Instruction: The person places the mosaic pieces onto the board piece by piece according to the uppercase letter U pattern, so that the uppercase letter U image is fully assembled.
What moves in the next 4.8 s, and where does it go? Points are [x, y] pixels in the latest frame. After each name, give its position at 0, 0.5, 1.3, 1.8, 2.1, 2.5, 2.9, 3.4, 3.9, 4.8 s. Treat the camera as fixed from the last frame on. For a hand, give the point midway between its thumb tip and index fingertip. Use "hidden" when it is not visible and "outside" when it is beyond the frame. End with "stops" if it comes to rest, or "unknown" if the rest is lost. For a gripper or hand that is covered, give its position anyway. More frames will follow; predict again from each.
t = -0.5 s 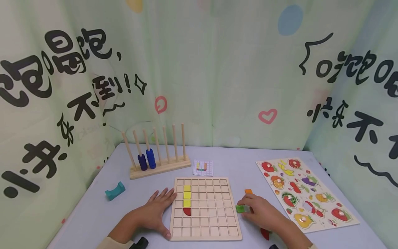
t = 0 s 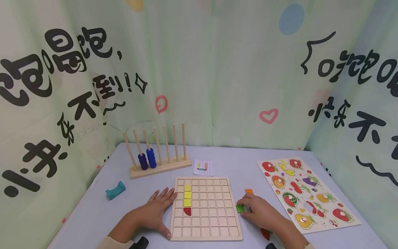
green square tile: [240, 209] [240, 208] [241, 207] [235, 206] [229, 204] [221, 204] [214, 207] [208, 208] [201, 210] [196, 211]
right hand: [242, 209] [243, 209] [243, 207] [236, 205] [231, 203] [224, 204] [217, 206] [210, 207] [204, 208] [199, 210]

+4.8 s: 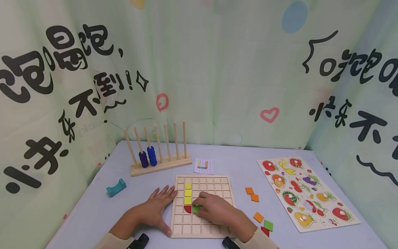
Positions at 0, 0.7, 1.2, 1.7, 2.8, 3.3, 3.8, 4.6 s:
right hand: [199, 208] [200, 208] [200, 208] [215, 207] [251, 208] [264, 214] [270, 219] [272, 221]

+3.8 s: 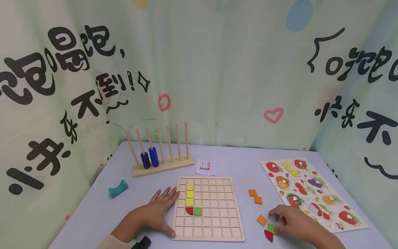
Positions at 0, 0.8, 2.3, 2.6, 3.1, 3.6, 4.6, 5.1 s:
green square tile: [272, 228] [272, 227] [272, 220] [259, 214] [236, 208] [221, 209] [211, 209] [208, 210]
right hand: [274, 222] [276, 224] [273, 220] [261, 216] [240, 207] [226, 206] [215, 208] [212, 208]

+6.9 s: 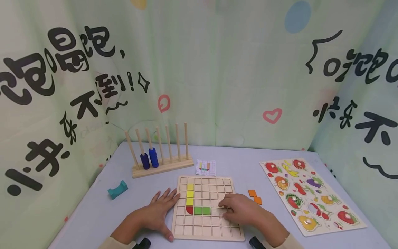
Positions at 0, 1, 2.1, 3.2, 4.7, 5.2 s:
red quarter-circle tile: [269, 236] [269, 236] [264, 233] [258, 231] [242, 220] [233, 213]
right hand: [227, 209] [255, 219] [265, 234] [257, 233] [244, 221] [235, 213]

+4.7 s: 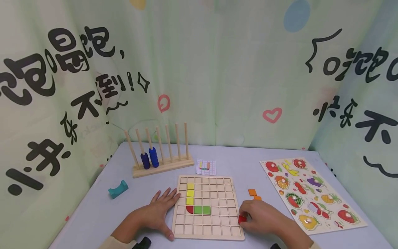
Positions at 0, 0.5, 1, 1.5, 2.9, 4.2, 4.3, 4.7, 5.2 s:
red quarter-circle tile: [243, 219] [233, 212] [224, 210] [219, 209] [214, 210] stops
right hand: [244, 220] [235, 212] [227, 209] [223, 209] [218, 208] [261, 217] [262, 218] [261, 217] [258, 215]

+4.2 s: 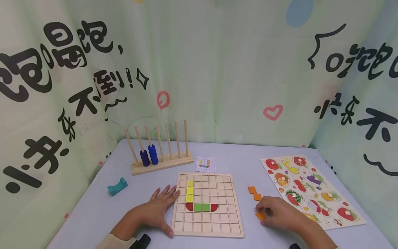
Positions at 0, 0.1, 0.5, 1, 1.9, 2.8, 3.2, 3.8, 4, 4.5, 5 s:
orange square tile: [261, 216] [261, 216] [260, 216] [256, 212] [240, 204] [224, 201] [219, 199] [216, 199] stops
right hand: [260, 215] [261, 215] [261, 214] [257, 212] [242, 203] [227, 200] [222, 199] [220, 197] stops

